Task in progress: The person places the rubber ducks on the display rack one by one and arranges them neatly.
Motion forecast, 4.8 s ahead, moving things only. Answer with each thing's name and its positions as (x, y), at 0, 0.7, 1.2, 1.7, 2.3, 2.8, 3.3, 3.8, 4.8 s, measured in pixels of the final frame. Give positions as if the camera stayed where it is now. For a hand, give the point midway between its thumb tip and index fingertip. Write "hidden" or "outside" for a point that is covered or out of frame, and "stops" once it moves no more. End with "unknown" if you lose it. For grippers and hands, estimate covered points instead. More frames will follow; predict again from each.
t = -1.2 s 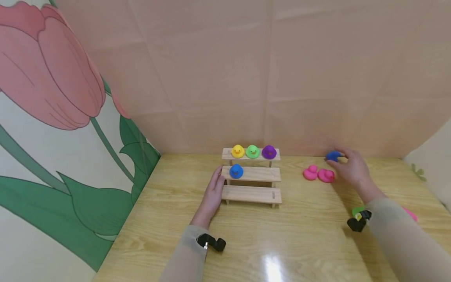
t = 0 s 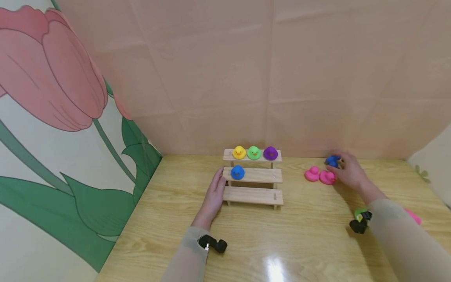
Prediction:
blue rubber duck: (333, 161) (330, 162) (330, 163) (334, 164) (334, 161) (324, 162) (303, 169) (282, 175) (255, 173)
right hand: (337, 160) (335, 161) (334, 163) (338, 163) (337, 158) (327, 160) (305, 168) (286, 176) (261, 172)

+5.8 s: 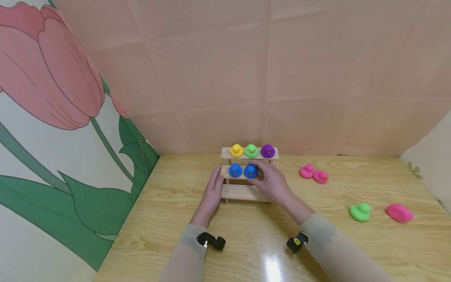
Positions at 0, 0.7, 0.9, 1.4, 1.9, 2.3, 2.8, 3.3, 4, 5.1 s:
right hand: (257, 170) (257, 170) (257, 171) (266, 173) (294, 169) (313, 164) (320, 167) (322, 170) (322, 174) (324, 176)

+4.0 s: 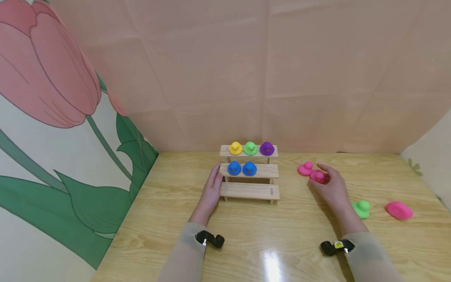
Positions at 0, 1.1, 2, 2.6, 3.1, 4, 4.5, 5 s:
pink rubber duck: (319, 177) (317, 177) (295, 167) (277, 167) (269, 168) stops
right hand: (322, 172) (324, 174) (302, 167) (283, 168) (276, 167) stops

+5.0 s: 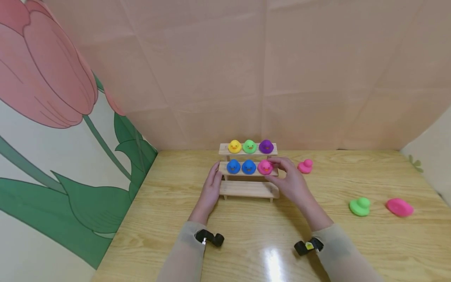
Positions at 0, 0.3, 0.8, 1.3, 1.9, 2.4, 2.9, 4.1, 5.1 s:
pink rubber duck: (305, 167) (305, 167) (305, 167) (305, 167) (305, 166) (305, 167) (304, 168) (299, 176) (298, 175)
right hand: (275, 168) (283, 165) (309, 155) (315, 158) (309, 161) (311, 162) (310, 165) (312, 178) (306, 174)

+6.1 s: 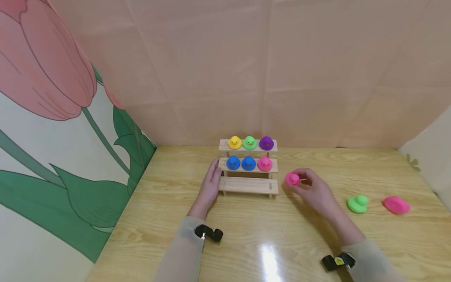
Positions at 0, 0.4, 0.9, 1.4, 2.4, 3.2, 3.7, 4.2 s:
pink rubber duck: (292, 179) (285, 183) (261, 187) (242, 187) (232, 183) stops
right hand: (300, 179) (292, 183) (268, 189) (248, 188) (238, 184) (239, 184) (239, 184) (248, 186)

